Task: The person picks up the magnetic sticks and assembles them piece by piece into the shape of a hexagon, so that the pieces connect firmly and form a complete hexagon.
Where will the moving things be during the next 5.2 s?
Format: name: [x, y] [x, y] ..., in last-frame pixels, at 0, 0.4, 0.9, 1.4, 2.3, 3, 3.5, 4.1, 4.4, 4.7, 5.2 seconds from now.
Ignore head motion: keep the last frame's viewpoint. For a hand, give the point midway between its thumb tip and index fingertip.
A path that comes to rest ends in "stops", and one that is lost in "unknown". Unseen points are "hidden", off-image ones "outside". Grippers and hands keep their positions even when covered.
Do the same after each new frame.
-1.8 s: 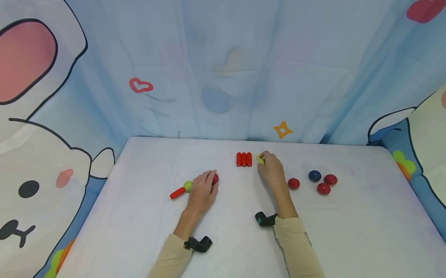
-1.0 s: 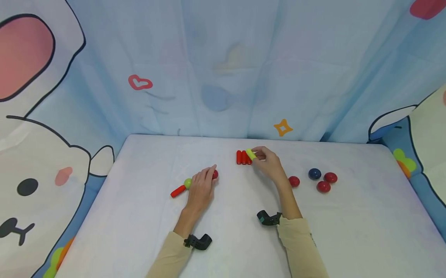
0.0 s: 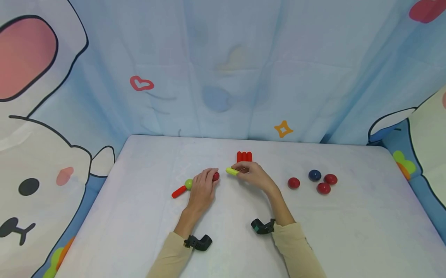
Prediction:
yellow-green magnetic stick: [233, 171] [230, 174] [232, 173] [232, 167] [226, 173] [224, 175] [223, 174] stops

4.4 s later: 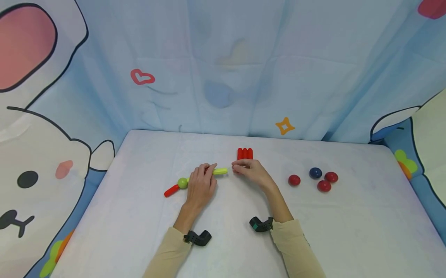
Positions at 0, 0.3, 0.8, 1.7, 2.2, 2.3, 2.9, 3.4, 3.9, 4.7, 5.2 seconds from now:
right hand: [245, 166] [246, 165] [246, 166] [249, 163] [247, 163] [247, 163] [258, 157] [274, 153] [276, 151] [315, 162] [317, 166]

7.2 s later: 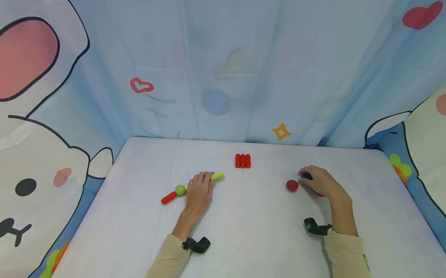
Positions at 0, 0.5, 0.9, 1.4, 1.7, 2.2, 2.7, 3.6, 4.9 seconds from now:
blue magnetic ball: [307, 177] [304, 168] [298, 164] [283, 160] [280, 160] [276, 160] [273, 163] [263, 168] [249, 177]
right hand: [309, 176] [307, 167] [303, 162] [290, 158] [289, 156] [285, 157] [280, 159] [270, 165] [258, 176]

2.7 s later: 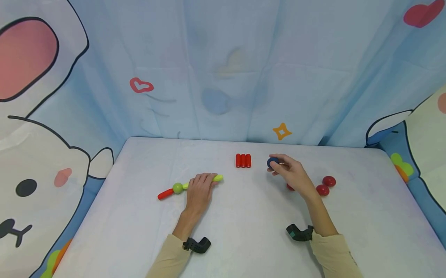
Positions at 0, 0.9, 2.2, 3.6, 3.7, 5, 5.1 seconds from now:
blue magnetic ball: [273, 163] [263, 168] [249, 177] [242, 180] [242, 180] [230, 183] [228, 182]
right hand: [281, 158] [270, 165] [258, 176] [253, 178] stops

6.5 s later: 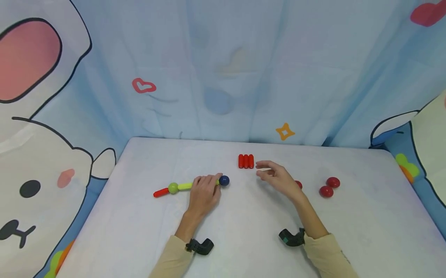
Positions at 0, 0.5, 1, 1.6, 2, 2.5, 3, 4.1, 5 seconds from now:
magnetic stick and ball chain: [174, 188] [172, 187] [174, 186] [174, 185] [171, 188] [168, 192] [167, 193] [166, 193] [160, 199]
blue magnetic ball: [224, 181] [223, 182] [225, 184] [225, 184] [221, 182] [218, 178] [215, 175] [215, 175] [206, 174]
red magnetic stick: [252, 161] [252, 161] [252, 161] [260, 162] [252, 157] [237, 166] [231, 174] [226, 176] [220, 177]
right hand: [268, 167] [263, 155] [262, 163] [272, 162] [265, 156] [251, 164] [245, 172] [241, 174] [242, 175]

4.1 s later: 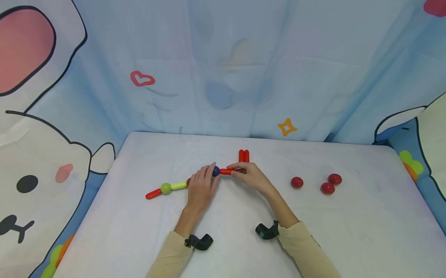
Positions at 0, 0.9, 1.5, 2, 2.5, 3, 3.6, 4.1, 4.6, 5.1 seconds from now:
magnetic stick and ball chain: [166, 188] [160, 194] [158, 196] [157, 195] [156, 192] [156, 194] stops
blue magnetic ball: [215, 171] [207, 169] [206, 172] [205, 173] [209, 178] [205, 174] stops
red magnetic stick: [226, 171] [220, 173] [219, 176] [219, 176] [221, 177] [219, 175] [217, 174] stops
right hand: [242, 170] [242, 171] [245, 170] [246, 169] [254, 164] [261, 161] [277, 159] [281, 161] [301, 171] [299, 179]

